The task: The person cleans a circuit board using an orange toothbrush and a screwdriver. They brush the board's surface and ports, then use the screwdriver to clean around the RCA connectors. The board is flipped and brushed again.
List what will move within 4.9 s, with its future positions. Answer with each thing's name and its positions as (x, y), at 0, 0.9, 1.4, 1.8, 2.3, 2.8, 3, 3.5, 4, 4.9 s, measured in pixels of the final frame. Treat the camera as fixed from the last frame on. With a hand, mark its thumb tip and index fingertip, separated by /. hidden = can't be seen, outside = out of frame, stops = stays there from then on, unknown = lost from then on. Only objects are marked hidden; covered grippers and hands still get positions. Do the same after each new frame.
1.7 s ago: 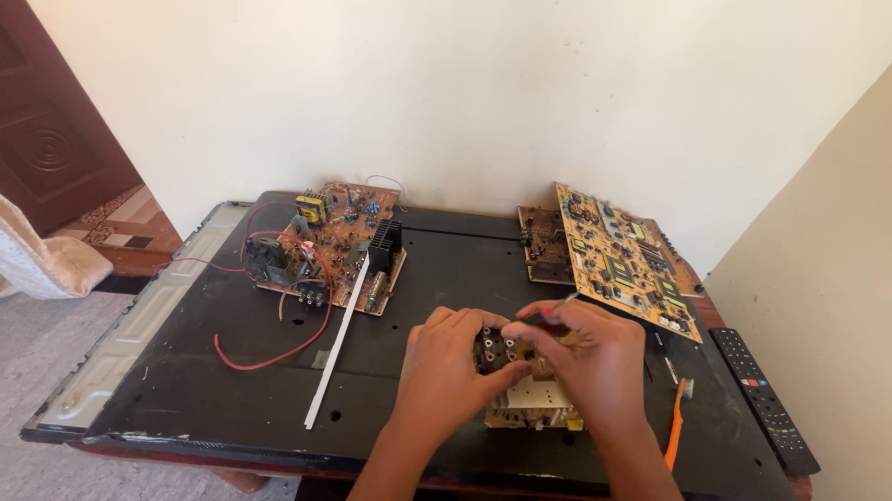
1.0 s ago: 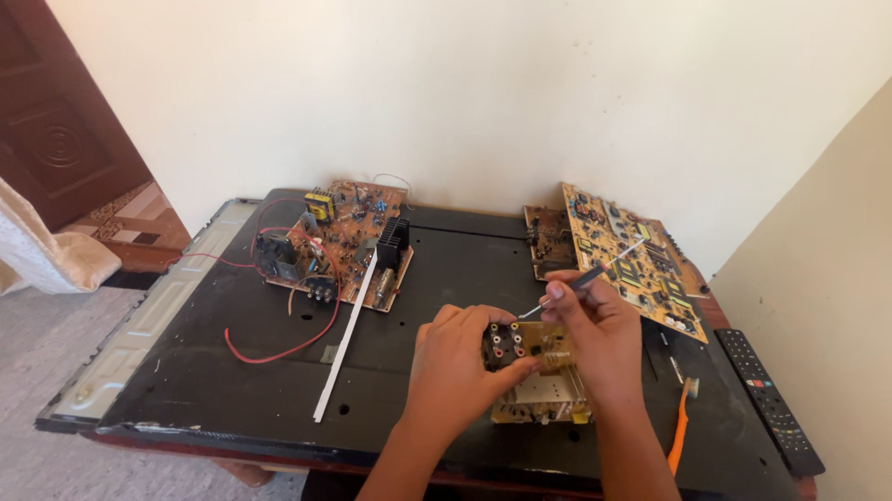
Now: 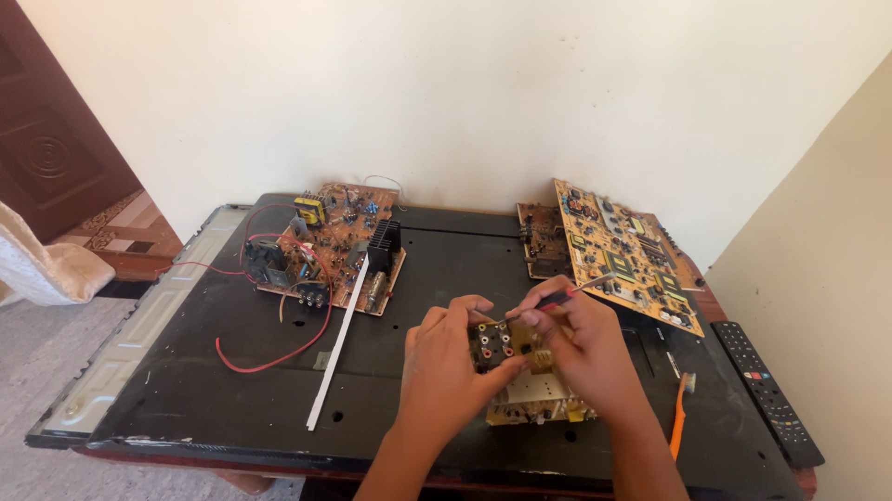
double-ended metal screwdriver tool with red and black grip: (552, 301) (571, 285) (542, 304) (546, 269) (577, 290) (566, 318) (555, 318) (557, 302) (559, 305) (552, 313)
left hand: (524, 367)/(484, 307) (522, 366)/(485, 308) (523, 370)/(486, 310) (528, 375)/(490, 313) (524, 369)/(495, 315) (527, 365)/(501, 323) stops
right hand: (528, 313)/(530, 310) (552, 288)/(539, 293) (520, 316)/(522, 315) (529, 279)/(524, 287) (554, 293)/(544, 293) (540, 324)/(536, 317) (528, 323)/(526, 318) (529, 308)/(529, 311) (536, 308)/(530, 309) (523, 316)/(523, 317)

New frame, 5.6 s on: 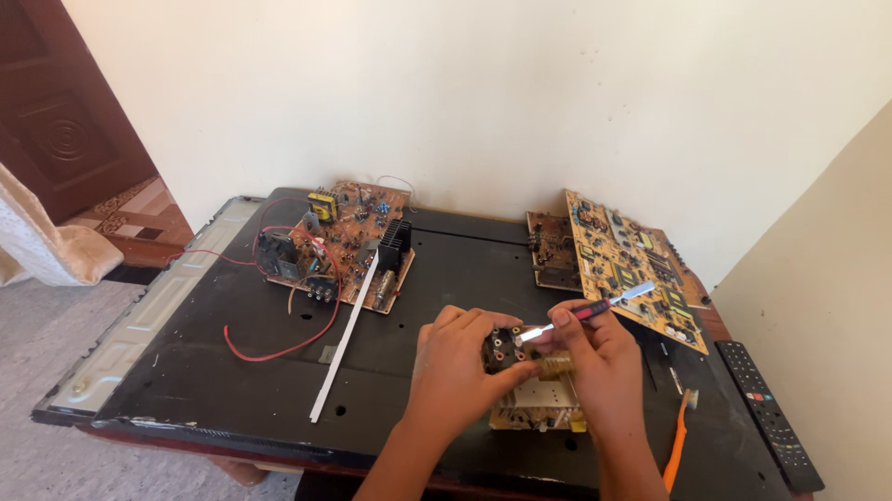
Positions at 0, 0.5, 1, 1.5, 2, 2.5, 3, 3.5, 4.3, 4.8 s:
double-ended metal screwdriver tool with red and black grip: (585, 312) (617, 339) (585, 351) (573, 336) (572, 343) (567, 331) (585, 319) (600, 344) (599, 358) (578, 356)
left hand: (537, 376)/(514, 329) (537, 368)/(512, 324) (539, 370)/(512, 325) (540, 369)/(511, 327) (535, 364)/(507, 324) (535, 361)/(505, 322) (527, 357)/(499, 321) (528, 363)/(501, 324) (534, 366)/(506, 326) (530, 360)/(502, 325)
right hand: (562, 312)/(554, 319) (588, 339)/(581, 334) (554, 352)/(550, 341) (546, 342)/(548, 338) (540, 337)/(548, 331) (530, 338)/(547, 328) (550, 321)/(553, 324) (593, 336)/(572, 334) (575, 353)/(569, 355) (551, 352)/(548, 345)

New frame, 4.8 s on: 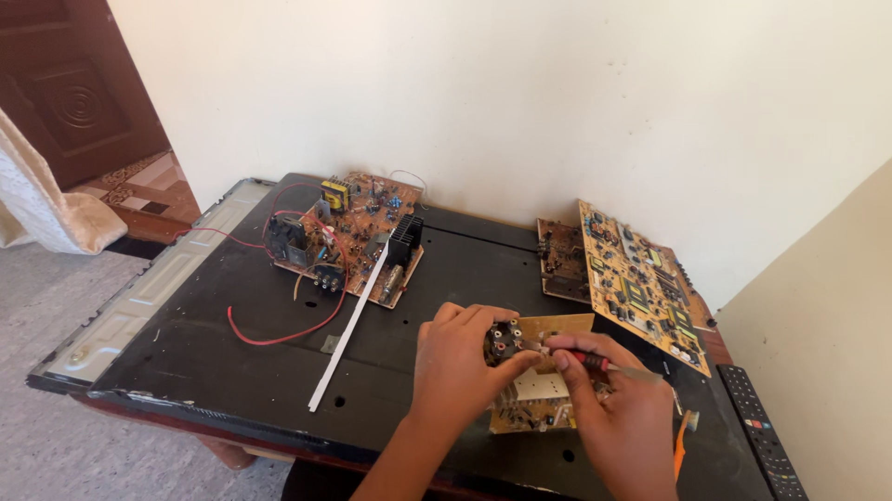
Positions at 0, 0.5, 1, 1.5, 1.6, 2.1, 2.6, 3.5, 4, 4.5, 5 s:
double-ended metal screwdriver tool with red and black grip: (591, 360) (582, 368) (642, 406) (617, 376) (614, 373) (595, 359) (597, 361) (593, 365) (593, 366) (595, 362) (597, 351)
right hand: (563, 354)/(560, 347) (561, 367)/(565, 356) (609, 391)/(606, 381) (579, 364)/(582, 359) (576, 360)/(578, 353) (562, 350)/(564, 348) (563, 355)/(568, 353) (561, 358)/(566, 356) (559, 356)/(563, 355) (558, 353)/(568, 355) (564, 346)/(571, 348)

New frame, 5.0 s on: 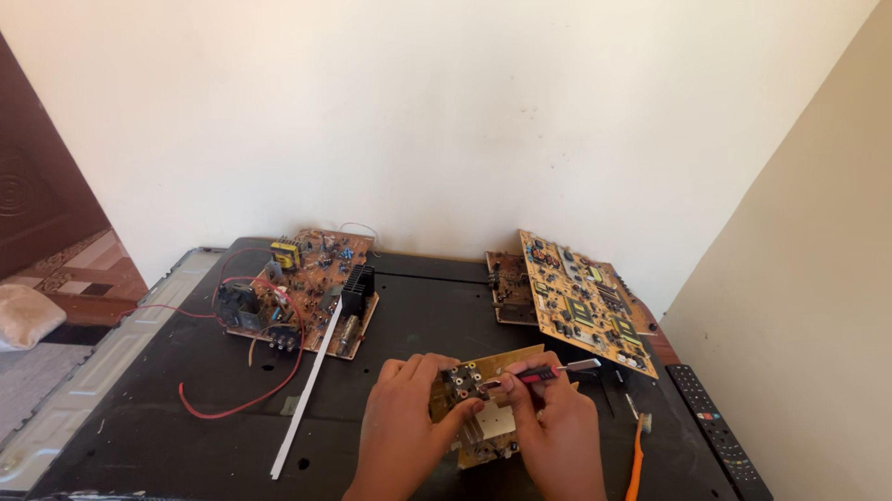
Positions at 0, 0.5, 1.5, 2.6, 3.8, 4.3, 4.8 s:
circuit board with RCA connectors and silver heatsink: (492, 409) (493, 411) (484, 411) (485, 409) (473, 409) (482, 412) (486, 410)
double-ended metal screwdriver tool with red and black grip: (538, 374) (544, 365) (514, 380) (526, 373) (491, 357) (514, 340) (518, 349)
right hand: (508, 375)/(516, 375) (516, 367)/(519, 373) (486, 388)/(482, 385) (496, 374)/(499, 370) (475, 371)/(479, 368) (492, 345)/(490, 351) (491, 349)/(489, 351)

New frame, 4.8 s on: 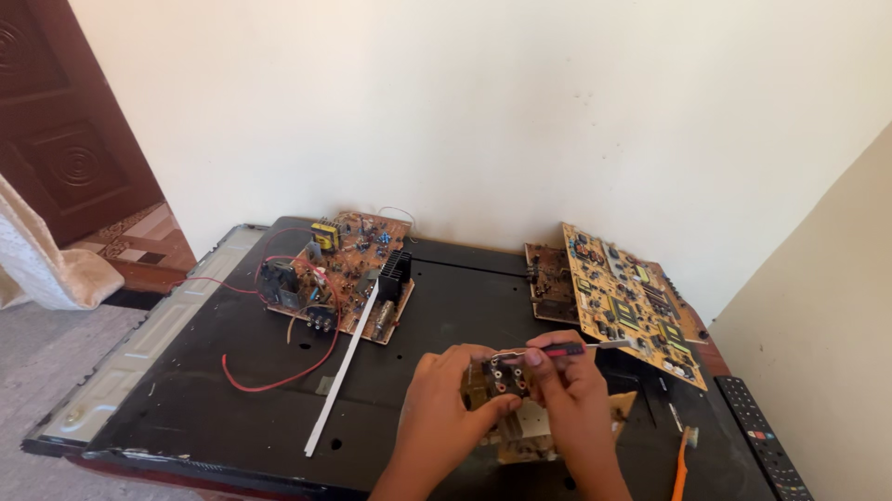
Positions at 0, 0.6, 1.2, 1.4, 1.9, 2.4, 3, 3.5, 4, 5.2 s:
circuit board with RCA connectors and silver heatsink: (525, 411) (518, 412) (529, 412) (529, 413) (501, 412) (528, 415) (513, 412) (518, 410) stops
double-ended metal screwdriver tool with red and black grip: (562, 349) (548, 359) (554, 337) (558, 336) (520, 372) (560, 347) (547, 362) (556, 364) (584, 365) (561, 351)
right hand: (533, 347)/(530, 349) (523, 363)/(519, 365) (529, 341)/(530, 345) (530, 336)/(530, 342) (498, 366)/(520, 385) (530, 345)/(533, 356) (519, 361)/(529, 360) (527, 361)/(531, 362) (561, 359)/(553, 364) (537, 344)/(535, 346)

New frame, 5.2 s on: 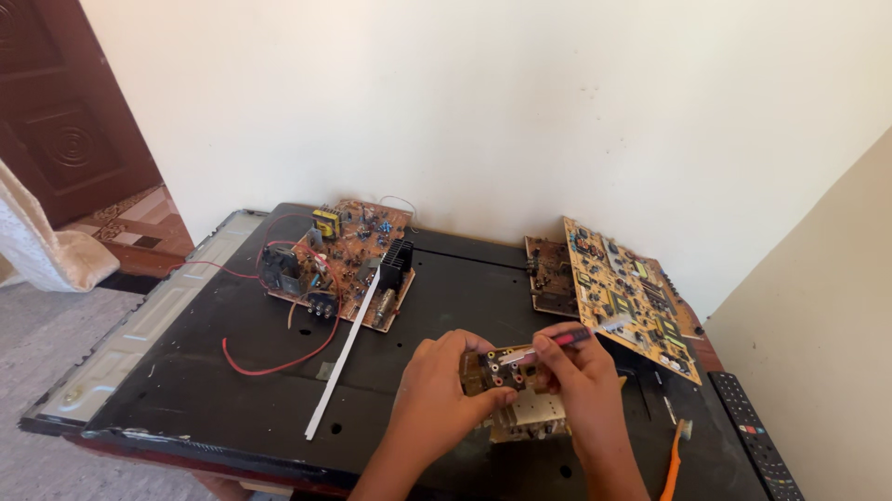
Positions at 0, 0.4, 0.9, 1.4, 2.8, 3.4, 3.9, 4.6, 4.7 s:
circuit board with RCA connectors and silver heatsink: (525, 398) (527, 399) (540, 401) (542, 393) (548, 397) stops
double-ended metal screwdriver tool with red and black grip: (569, 338) (569, 375) (624, 376) (631, 452) (607, 454) stops
orange toothbrush: (675, 461) (675, 461) (675, 461) (675, 461) (683, 464) (568, 413) (556, 425) (550, 424) (557, 416)
left hand: (514, 401)/(483, 357) (522, 399)/(491, 358) (529, 409)/(500, 359) stops
right hand: (540, 333)/(538, 335) (535, 372)/(544, 369) (595, 373)/(583, 379) (608, 449)/(630, 438) (599, 460)/(604, 439) (576, 463)/(579, 439) (578, 465)/(581, 439) (560, 463)/(562, 435) (559, 459)/(560, 430)

